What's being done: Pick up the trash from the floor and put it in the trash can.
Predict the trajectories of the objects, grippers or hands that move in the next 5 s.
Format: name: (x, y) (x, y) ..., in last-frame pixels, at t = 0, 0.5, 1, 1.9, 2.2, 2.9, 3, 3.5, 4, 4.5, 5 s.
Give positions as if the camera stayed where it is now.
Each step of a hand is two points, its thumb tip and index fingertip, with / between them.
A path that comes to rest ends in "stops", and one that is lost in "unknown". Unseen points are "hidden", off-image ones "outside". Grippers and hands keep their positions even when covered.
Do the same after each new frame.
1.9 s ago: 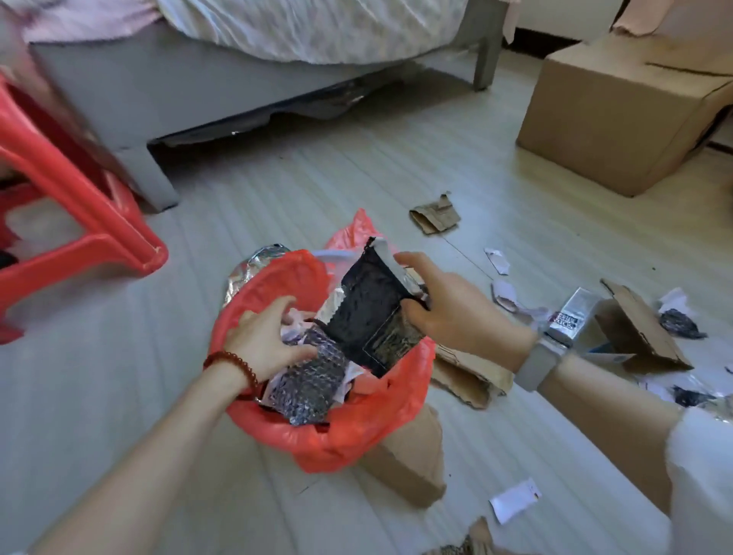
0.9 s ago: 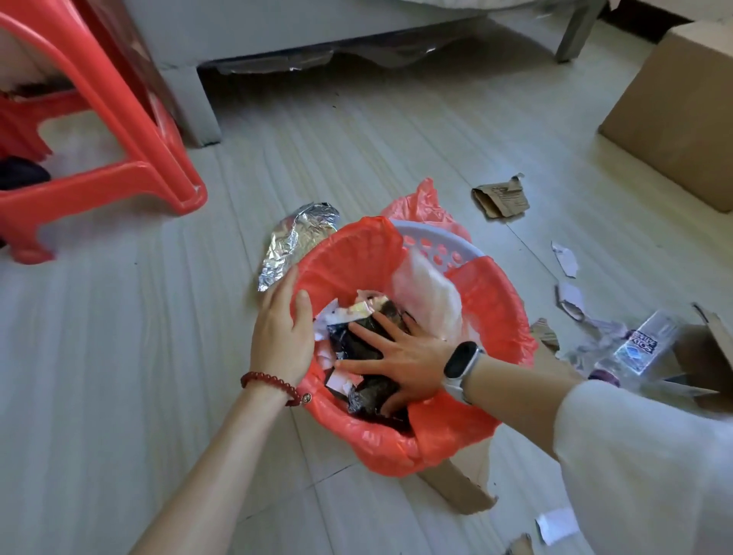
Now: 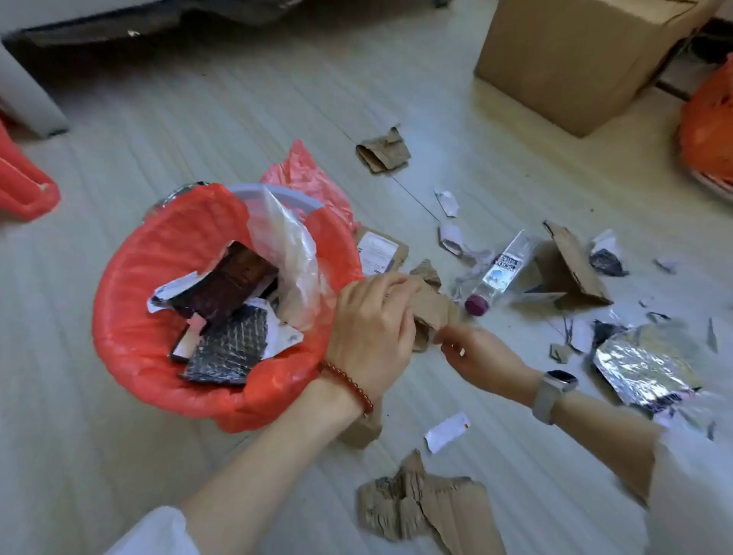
crumpled white receipt: (472, 275) (472, 275) (481, 266) (488, 299) (502, 322) (529, 341) (525, 347) (506, 349) (502, 360) (498, 360) hidden
silver foil wrapper: (644, 366) (644, 366) (644, 366) (644, 366) (644, 366) (613, 382) (609, 388) (614, 386) (587, 362) (567, 367) (507, 255)
black patterned plastic strip: (605, 333) (605, 333) (605, 333) (605, 333) (605, 333) (605, 333) (605, 333) (605, 333) (605, 333) (583, 336) (540, 223)
left hand: (407, 310)/(419, 289) (436, 388)/(445, 368) (470, 277)/(472, 260) (495, 301)/(501, 292) (518, 319)/(510, 324) (536, 347)/(523, 330) (536, 352)/(525, 338) (506, 360)/(519, 339) (511, 369)/(503, 346) (507, 373)/(493, 367) (510, 213)/(499, 194)
right hand: (444, 346)/(434, 339) (461, 406)/(460, 404) (524, 367)/(521, 354) (557, 348)/(565, 343) (566, 369)/(561, 365) (625, 369)/(645, 377) (618, 384)/(638, 391) (627, 393)/(644, 396) (607, 350)/(618, 316) (599, 372)/(593, 361) (545, 265)/(547, 238)

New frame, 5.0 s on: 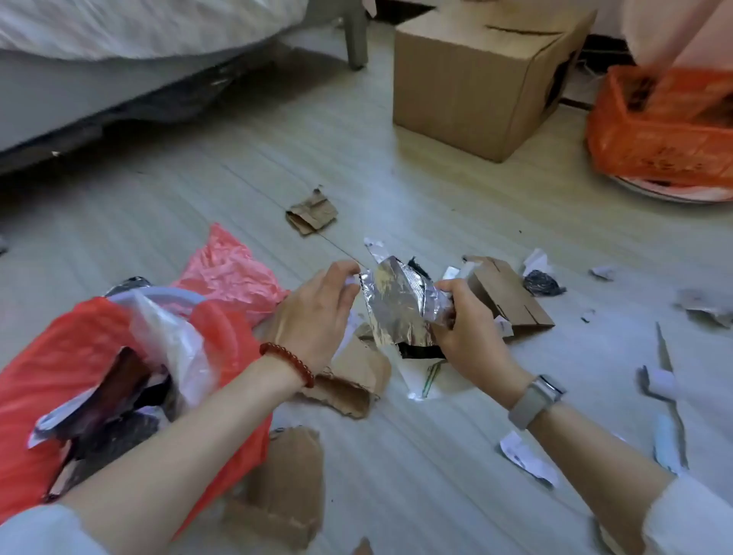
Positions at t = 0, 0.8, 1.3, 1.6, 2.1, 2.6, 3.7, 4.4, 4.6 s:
silver foil wrapper: (401, 307) (114, 380) (153, 403) (167, 401) (131, 390) (131, 390) (131, 390) hidden hidden
torn white label scrap: (527, 458) (527, 458) (527, 458) (527, 458) (527, 458) (527, 458) (527, 458) (518, 471) (515, 472)
left hand: (356, 280)/(354, 259) outside outside outside (61, 388)/(92, 362) (227, 425)/(233, 373) (391, 380)/(405, 352) (518, 471)/(528, 455) (517, 465)/(520, 465)
right hand: (429, 314)/(427, 286) (105, 380)/(91, 317) (135, 485)/(96, 432) (143, 485)/(111, 429) (140, 340)/(136, 335) (333, 481)/(314, 453) (467, 372)/(450, 362) (618, 504)/(623, 450) (629, 503)/(620, 479)

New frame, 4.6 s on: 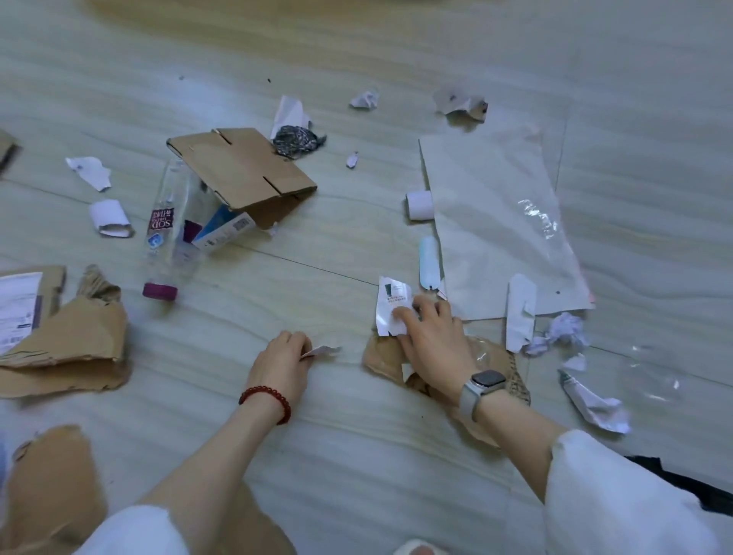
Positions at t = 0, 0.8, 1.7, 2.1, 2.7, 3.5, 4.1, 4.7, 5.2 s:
white and green sachet: (393, 306) (522, 329) (433, 334) (425, 326) (411, 313) (449, 379) (530, 433) (650, 539) (585, 508)
long white paper strip: (520, 311) (520, 311) (520, 311) (520, 311) (500, 292) (571, 326) (689, 397) outside (697, 500)
black snack wrapper: (681, 481) (681, 481) (681, 481) (681, 481) (681, 481) (681, 481) (681, 481) outside (708, 536)
left hand: (304, 350)/(307, 350) (438, 339)/(427, 298) (424, 318)/(424, 318) (416, 332)/(419, 324) (403, 308)/(416, 281) (418, 377)/(446, 351) (518, 421)/(538, 398) (611, 508)/(676, 473) (536, 488)/(576, 481)
right hand: (408, 334)/(401, 316) (537, 357)/(534, 359) (441, 353)/(446, 335) (461, 341)/(445, 330) (509, 308)/(508, 296) (556, 344)/(561, 342) (653, 404)/(676, 376) (714, 524)/(726, 498) (642, 484)/(628, 465)

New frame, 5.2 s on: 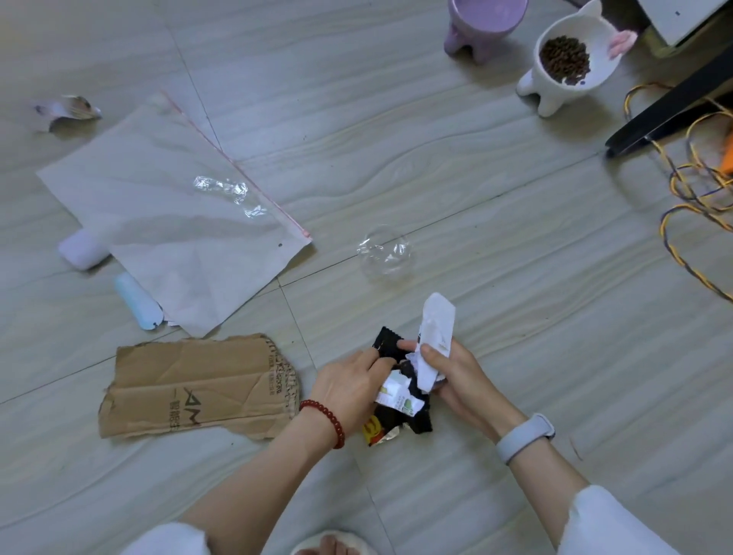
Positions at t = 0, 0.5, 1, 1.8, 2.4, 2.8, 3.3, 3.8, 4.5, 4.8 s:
white and green sachet: (399, 394) (381, 415) (352, 395) hidden hidden hidden hidden hidden hidden hidden
long white paper strip: (434, 335) (433, 331) (365, 264) outside hidden hidden hidden hidden hidden hidden
black snack wrapper: (400, 386) (383, 382) (343, 352) hidden hidden hidden hidden hidden hidden hidden
clear plastic lid: (385, 254) (385, 254) (372, 247) outside hidden hidden hidden hidden hidden hidden
left hand: (364, 409)/(384, 379) (339, 410)/(358, 404) (298, 381)/(334, 360) unknown
right hand: (418, 344)/(409, 335) (420, 339)/(414, 330) (380, 276)/(368, 243) outside unknown

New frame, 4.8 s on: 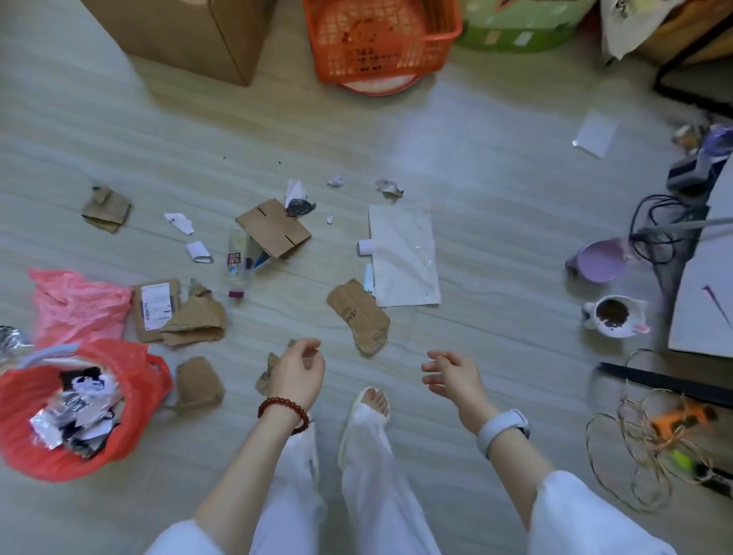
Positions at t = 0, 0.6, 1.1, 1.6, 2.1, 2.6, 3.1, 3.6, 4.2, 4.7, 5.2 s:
white plastic zip bag: (403, 254) (403, 254) (400, 257) (417, 229) (405, 256) (402, 262) (393, 214) (379, 218) (406, 216) (424, 276) (419, 242)
curled white paper piece: (365, 247) (365, 247) (369, 246) (364, 237) (371, 273) (372, 266) (357, 247) (296, 191) (311, 200) (339, 228) (340, 229)
brown and white paper scrap: (389, 188) (389, 188) (389, 188) (389, 188) (389, 188) (389, 188) (389, 188) (369, 203) (405, 189) hidden hidden
crumpled black plastic scrap: (300, 207) (300, 207) (300, 207) (300, 207) (300, 207) (300, 207) (300, 207) (300, 207) (317, 207) (316, 215) (316, 222)
torn white paper piece: (294, 190) (294, 190) (294, 190) (294, 190) (294, 190) (294, 190) (294, 190) (301, 191) (311, 199) hidden hidden
left hand: (316, 353)/(317, 342) (343, 254)/(343, 249) (371, 250)/(370, 237) (360, 239)/(362, 234) (368, 276)/(376, 267) (354, 268)/(368, 259) (350, 249)/(355, 242) (301, 200)/(292, 192) (314, 206)/(314, 197) (330, 235)/(336, 215) (330, 238)/(339, 222)
right hand: (438, 361)/(425, 357) (420, 265)/(416, 260) (399, 268)/(402, 240) (435, 223)/(434, 213) (408, 257)/(402, 242) (405, 261)/(395, 239) (393, 203)/(389, 196) (372, 205)/(367, 193) (402, 200)/(405, 183) (426, 260)/(425, 250) (423, 223)/(424, 212)

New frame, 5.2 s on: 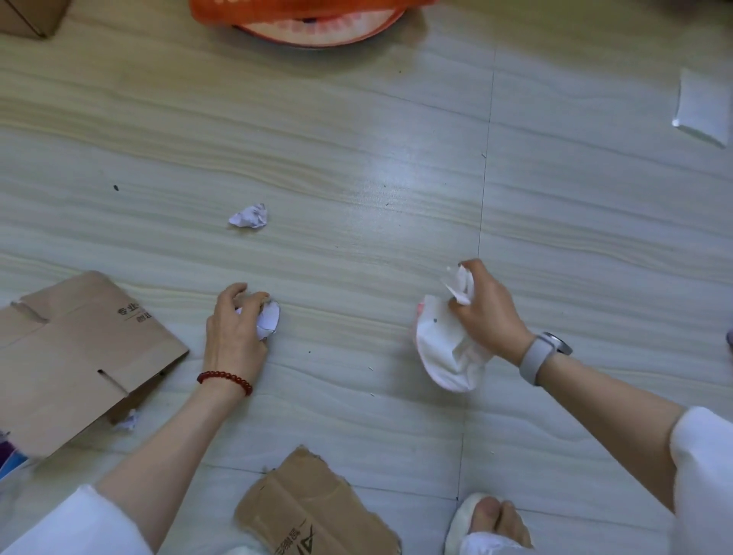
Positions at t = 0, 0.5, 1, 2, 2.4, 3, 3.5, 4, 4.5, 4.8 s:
white plastic zip bag: (449, 338) (274, 269) (250, 436) hidden hidden outside outside hidden hidden hidden
curled white paper piece: (267, 319) (164, 304) outside hidden hidden hidden hidden hidden hidden hidden
crumpled black plastic scrap: (183, 318) (178, 339) outside hidden hidden hidden hidden hidden hidden hidden
left hand: (244, 343)/(262, 303) (151, 301)/(164, 284) outside unknown
right hand: (453, 292)/(450, 266) (254, 229)/(233, 219) (249, 348)/(239, 319) unknown

